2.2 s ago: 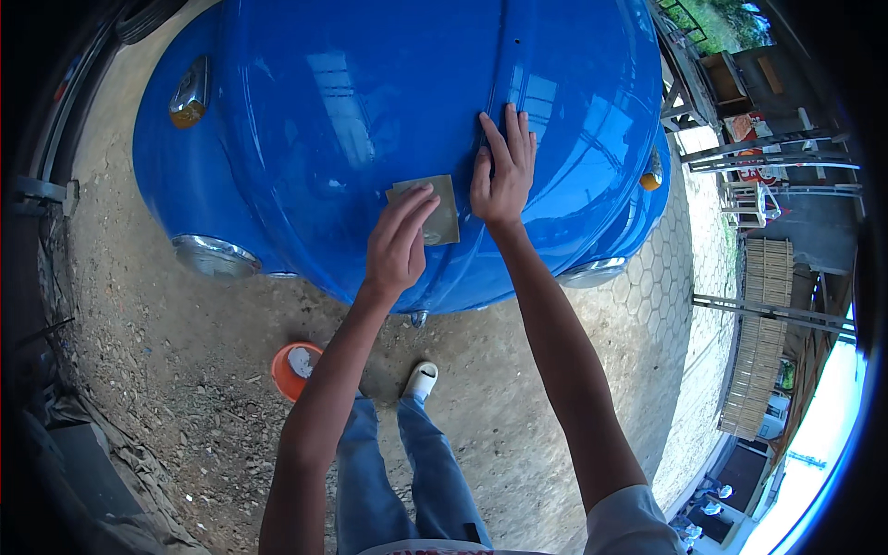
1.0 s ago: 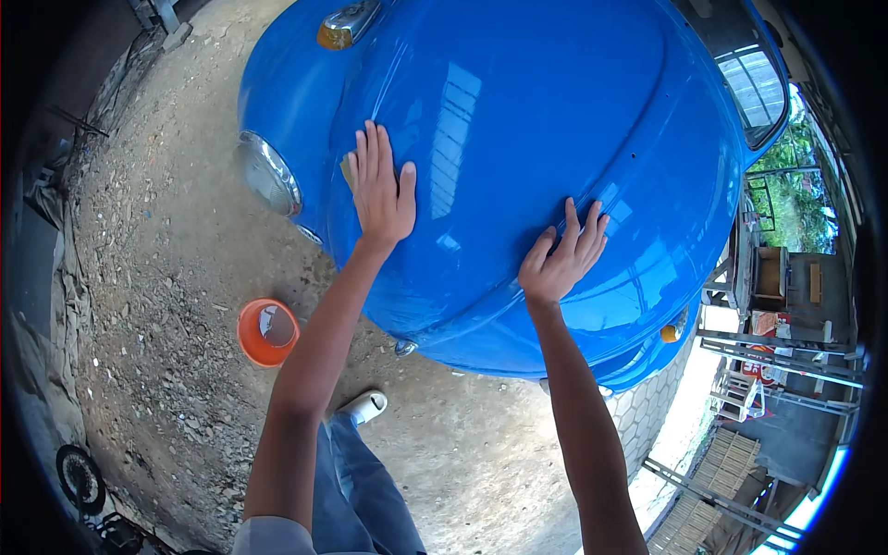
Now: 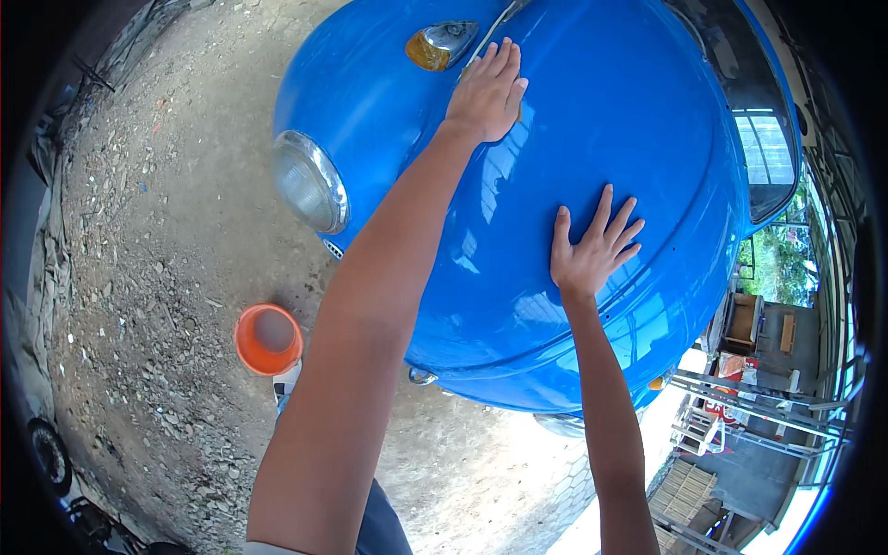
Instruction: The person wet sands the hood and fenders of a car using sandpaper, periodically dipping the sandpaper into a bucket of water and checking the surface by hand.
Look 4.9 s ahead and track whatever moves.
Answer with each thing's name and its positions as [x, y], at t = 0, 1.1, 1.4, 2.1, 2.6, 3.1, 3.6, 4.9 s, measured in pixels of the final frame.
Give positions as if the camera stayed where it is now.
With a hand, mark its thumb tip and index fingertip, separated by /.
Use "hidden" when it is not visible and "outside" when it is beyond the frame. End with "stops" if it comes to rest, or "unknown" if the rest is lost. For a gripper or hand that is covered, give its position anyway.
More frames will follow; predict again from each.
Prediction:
grey-green sandpaper sheet: hidden [411, 297] [390, 283] [448, 327] [481, 344] [473, 283] [327, 374] [289, 360]
left hand: [523, 83]/[513, 47] [407, 280]/[383, 250] [432, 281]/[398, 250] [493, 350]/[448, 301] [526, 367]/[483, 315] [515, 301]/[509, 259] [302, 362]/[314, 343] [256, 355]/[259, 352]
right hand: [561, 209]/[610, 188] [574, 204]/[622, 185] [563, 220]/[599, 188] [605, 313]/[636, 292] [602, 308]/[633, 289] [604, 304]/[633, 287] [423, 379]/[428, 359] [284, 361]/[288, 363]

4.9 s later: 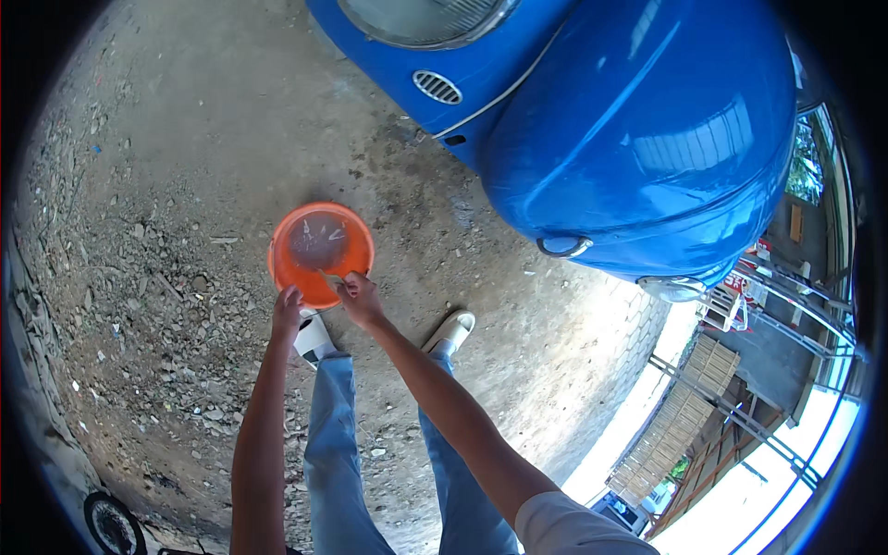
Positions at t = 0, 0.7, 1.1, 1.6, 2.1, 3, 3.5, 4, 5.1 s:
grey-green sandpaper sheet: [333, 280] [620, 250] [653, 198] [629, 227] [650, 238] [706, 236] [619, 258] [622, 241] [591, 191]
left hand: [284, 292]/[284, 287] [553, 195]/[553, 163] [727, 143]/[740, 126] [723, 139]/[733, 115] [720, 131]/[730, 102] [722, 121]/[732, 92] [726, 127]/[736, 97] [734, 142]/[745, 124] [532, 141]/[559, 93]
right hand: [326, 285]/[332, 285] [613, 246]/[613, 243] [641, 188]/[662, 182] [622, 210]/[642, 200] [649, 229]/[659, 237] [697, 233]/[705, 235] [610, 250]/[623, 251] [607, 213]/[624, 228] [562, 233]/[586, 188]

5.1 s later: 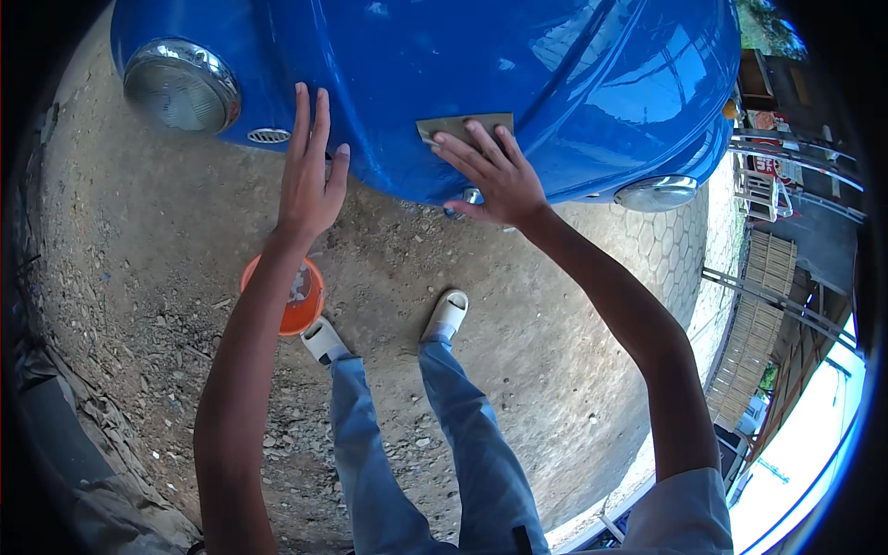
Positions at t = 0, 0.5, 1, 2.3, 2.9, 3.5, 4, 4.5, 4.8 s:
grey-green sandpaper sheet: [466, 135] [322, 74] [399, 148] hidden [340, 242] [296, 251] [317, 303] [324, 262] [442, 214]
left hand: [345, 136]/[331, 84] [258, 165]/[256, 154] [330, 179]/[322, 158] [342, 154]/[327, 153] [324, 249]/[322, 231] [277, 288]/[286, 286] [282, 312]/[290, 310] [261, 322]/[262, 316] [289, 264]/[289, 255]
right hand: [459, 192]/[453, 136] [340, 157]/[309, 108] [437, 184]/[400, 147] unknown

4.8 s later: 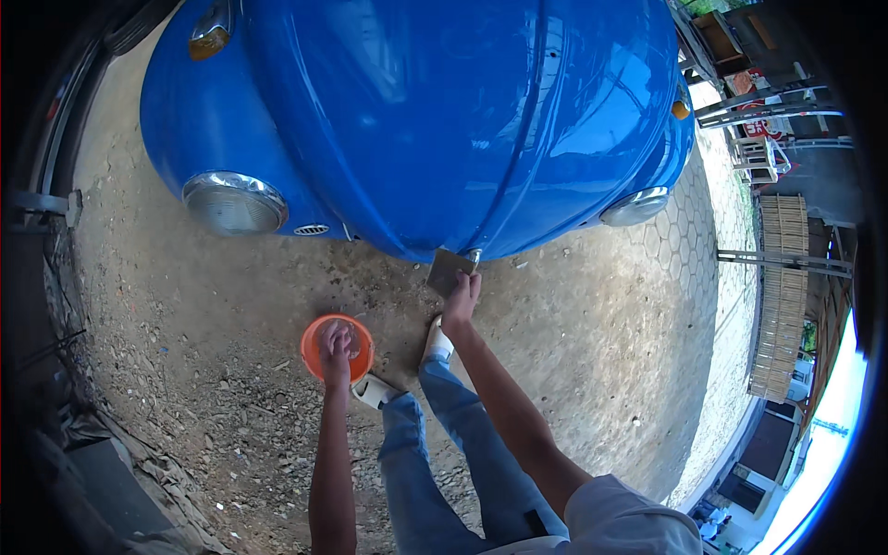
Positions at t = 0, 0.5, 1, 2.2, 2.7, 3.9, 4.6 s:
grey-green sandpaper sheet: [450, 272] [514, 189] [541, 137] [624, 137] [608, 135] [541, 136] [536, 68]
left hand: [336, 331]/[334, 323] [526, 96]/[533, 64] [519, 91]/[521, 67] [517, 99]/[519, 65] [516, 101]/[519, 67] [472, 73]/[480, 46] [474, 80]/[480, 50]
right hand: [460, 271]/[459, 267] [484, 182]/[513, 171] [492, 145]/[526, 121] [599, 131]/[628, 130] [571, 138]/[606, 121] [494, 161]/[517, 111] [499, 88]/[510, 51]

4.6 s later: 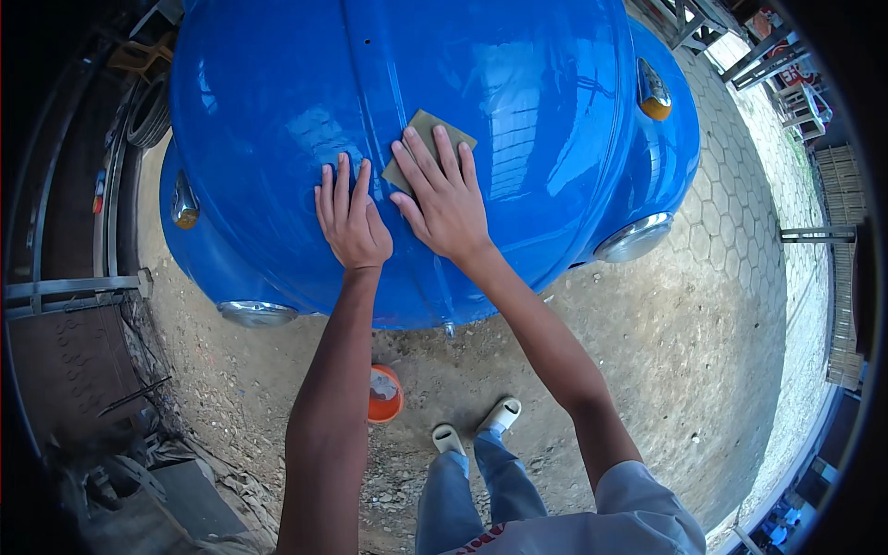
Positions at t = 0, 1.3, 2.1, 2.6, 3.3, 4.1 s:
grey-green sandpaper sheet: [429, 153] [606, 106] [544, 222] [505, 279] [521, 279] [447, 319]
left hand: [369, 199]/[368, 162] [342, 198]/[333, 164] [346, 187]/[339, 151] [347, 174]/[337, 139] [369, 223]/[350, 179] [360, 404]/[352, 391]
right hand: [393, 197]/[393, 150] [573, 112]/[610, 96] [479, 247]/[538, 218] [456, 289]/[499, 275] [490, 272]/[530, 273] [422, 350]/[435, 319]

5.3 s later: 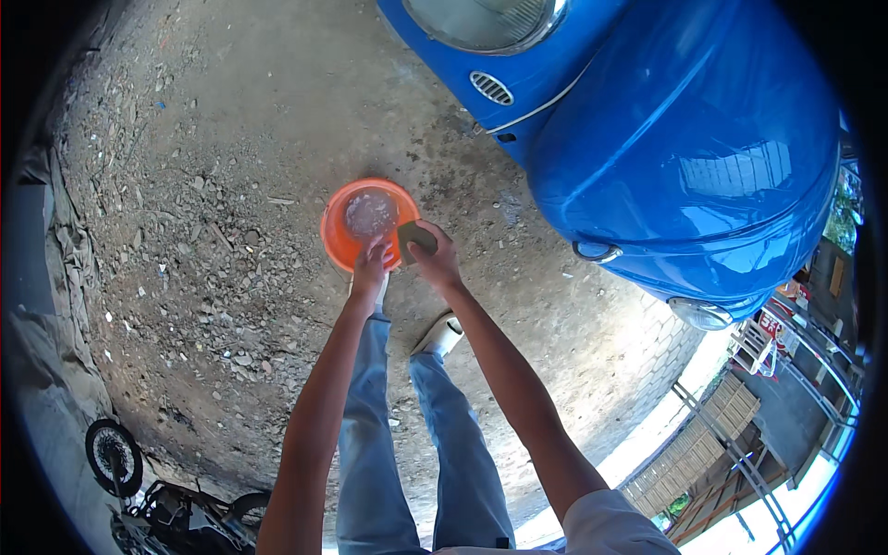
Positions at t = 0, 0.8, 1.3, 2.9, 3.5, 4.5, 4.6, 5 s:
grey-green sandpaper sheet: [416, 241] [614, 235] [679, 199] [578, 120] hidden [619, 132] [531, 130] [573, 133]
left hand: [377, 241]/[377, 236] [597, 228]/[574, 207] [664, 188]/[648, 162] [601, 127]/[554, 86] [516, 129]/[487, 111] [655, 130]/[595, 92] [561, 122]/[495, 114] [609, 112]/[531, 90]
right hand: [402, 244]/[411, 221] [604, 240]/[618, 220] [710, 200]/[702, 191] [773, 171]/[787, 158] [772, 166]/[782, 152] [771, 160]/[781, 145] stops

